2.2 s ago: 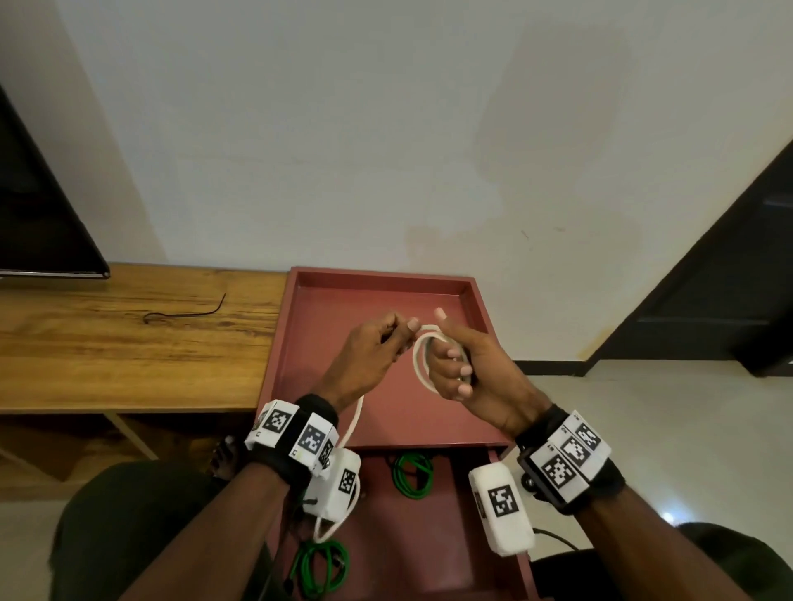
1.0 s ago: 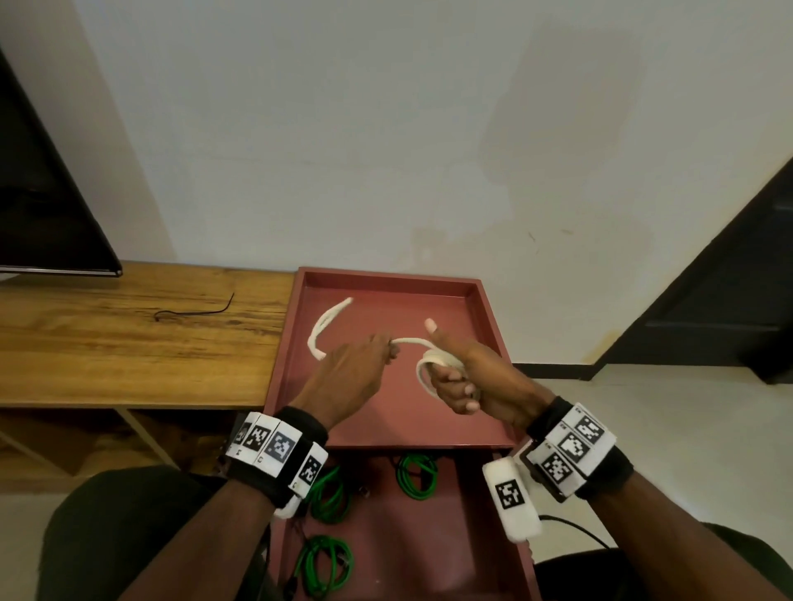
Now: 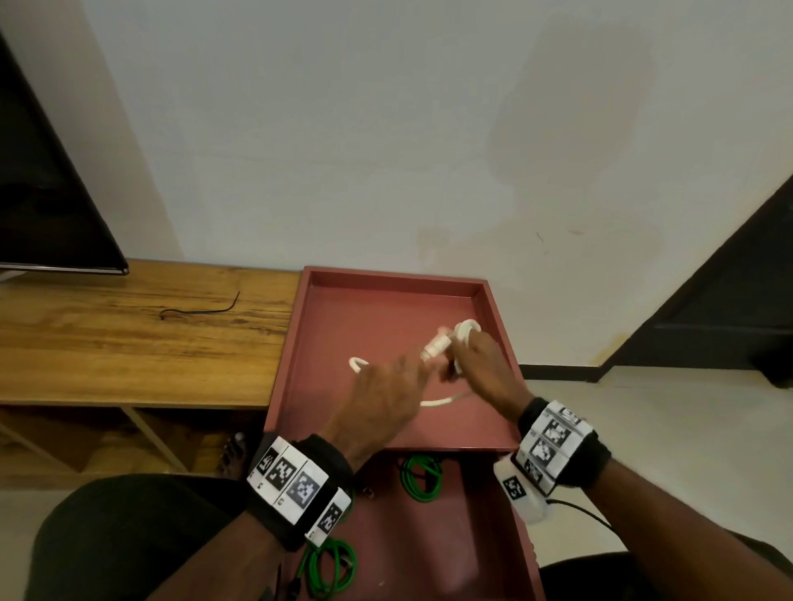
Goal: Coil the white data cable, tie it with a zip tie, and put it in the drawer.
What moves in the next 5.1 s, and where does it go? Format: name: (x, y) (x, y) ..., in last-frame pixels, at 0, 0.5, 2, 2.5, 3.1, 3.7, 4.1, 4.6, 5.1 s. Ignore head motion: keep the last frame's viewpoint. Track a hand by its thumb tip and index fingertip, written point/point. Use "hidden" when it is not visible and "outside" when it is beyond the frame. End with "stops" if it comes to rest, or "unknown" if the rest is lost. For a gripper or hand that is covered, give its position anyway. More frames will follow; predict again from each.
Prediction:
white data cable: (458, 336) (413, 388) (424, 373) (442, 392) (445, 380) (405, 359) (259, 337) (191, 332) (199, 340)
left hand: (415, 354)/(418, 375) (409, 337)/(397, 369) (383, 430)/(385, 426) (433, 374)/(444, 379) (434, 345)/(426, 369) (405, 331)/(401, 352) (257, 313)/(250, 318) (169, 303)/(168, 323) (181, 310)/(176, 329)
right hand: (441, 329)/(446, 371) (417, 359)/(433, 417) (395, 394)/(435, 402) (436, 348)/(465, 405) (424, 325)/(430, 380) (419, 316)/(407, 353) (313, 332)/(325, 355) (195, 316)/(205, 319) (199, 325)/(206, 313)

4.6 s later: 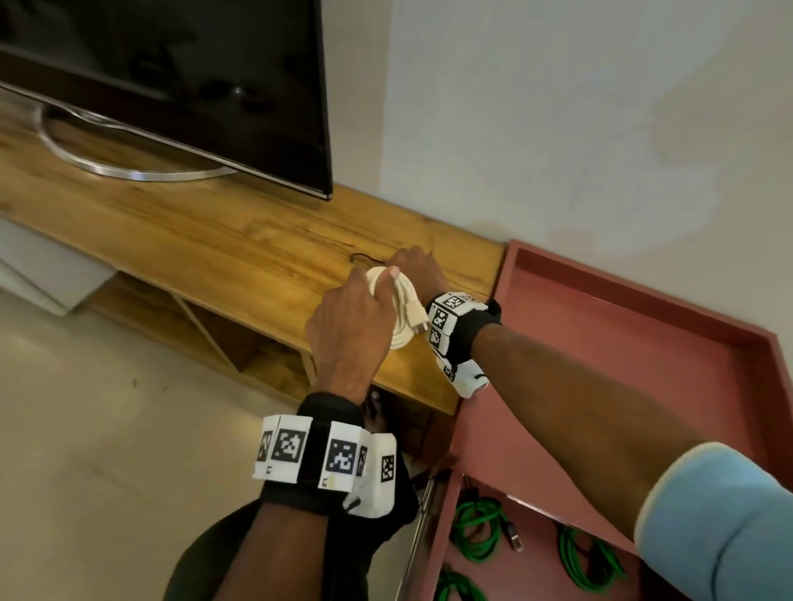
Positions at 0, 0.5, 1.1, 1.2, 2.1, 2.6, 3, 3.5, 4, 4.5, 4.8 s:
white data cable: (403, 307) (408, 319) (464, 325) (513, 348) (661, 450) (678, 477) (714, 473) (724, 484) (733, 504) (731, 498) (718, 507)
black zip tie: (367, 258) (371, 258) (498, 300) (554, 331) (635, 418) (640, 384) (689, 381) (728, 368) (688, 392) (723, 371) (675, 401)
left hand: (394, 267)/(376, 285) (404, 278)/(383, 294) (457, 279)/(430, 297) (518, 304)/(486, 321) (695, 404)/(643, 413) (708, 413)/(679, 450) (745, 412)/(722, 396) (739, 418)/(753, 419) (743, 434)/(755, 445) (775, 422)/(734, 427) (741, 413)/(735, 409)
right hand: (388, 273)/(395, 278) (389, 284)/(395, 269) (524, 332)/(516, 341) (607, 373)/(603, 386) (735, 489)/(744, 501) (730, 455)/(746, 479) (777, 437)/outside (768, 428)/outside (786, 439)/outside outside outside/(784, 456)

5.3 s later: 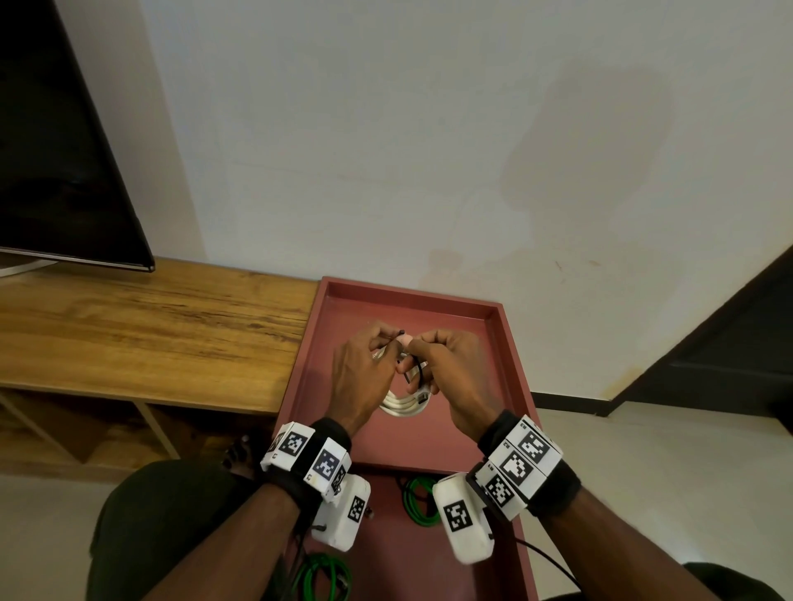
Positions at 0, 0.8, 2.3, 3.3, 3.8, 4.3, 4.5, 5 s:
white data cable: (405, 397) (411, 401) (437, 415) (434, 405) (430, 422) (456, 446) (436, 447) (429, 482)
black zip tie: (418, 366) (419, 375) (448, 361) (435, 350) (444, 366) (466, 398) (442, 397) (409, 430)
left hand: (401, 336)/(404, 339) (414, 344)/(419, 353) (440, 367)/(447, 372) (431, 385)/(416, 394) (427, 398)/(417, 398) (465, 422)/(446, 416) (438, 423)/(420, 426) (428, 449)/(418, 469)
right hand: (410, 340)/(406, 359) (418, 327)/(422, 335) (448, 340)/(444, 344) (438, 337)/(440, 339) (437, 370)/(441, 377) (461, 371)/(465, 369) (448, 378)/(451, 383) (425, 461)/(437, 460)

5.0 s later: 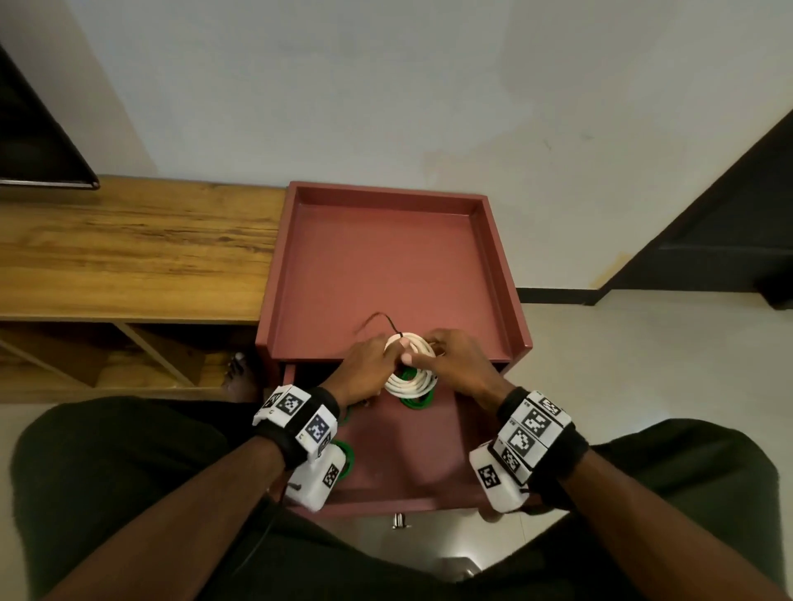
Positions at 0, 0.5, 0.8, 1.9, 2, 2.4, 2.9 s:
white data cable: (410, 367) (443, 443) (439, 455) (417, 370) (417, 370) hidden hidden
black zip tie: (388, 322) (403, 430) (404, 444) hidden hidden hidden hidden
red drawer: (396, 440) (396, 440) (396, 440) (392, 385) (392, 381) (394, 376) (396, 371)
left hand: (407, 337)/(400, 357) (379, 519)/(373, 485) (361, 530)/(369, 494) (368, 398)/(359, 351) (368, 392)/(355, 337) (362, 371)/(351, 332) (365, 361)/(348, 351)
right hand: (404, 348)/(417, 348) (437, 435)/(431, 420) (434, 449)/(435, 433) (426, 391)/(427, 344) (426, 388)/(429, 343) (448, 381)/(435, 360) (421, 351)/(435, 345)

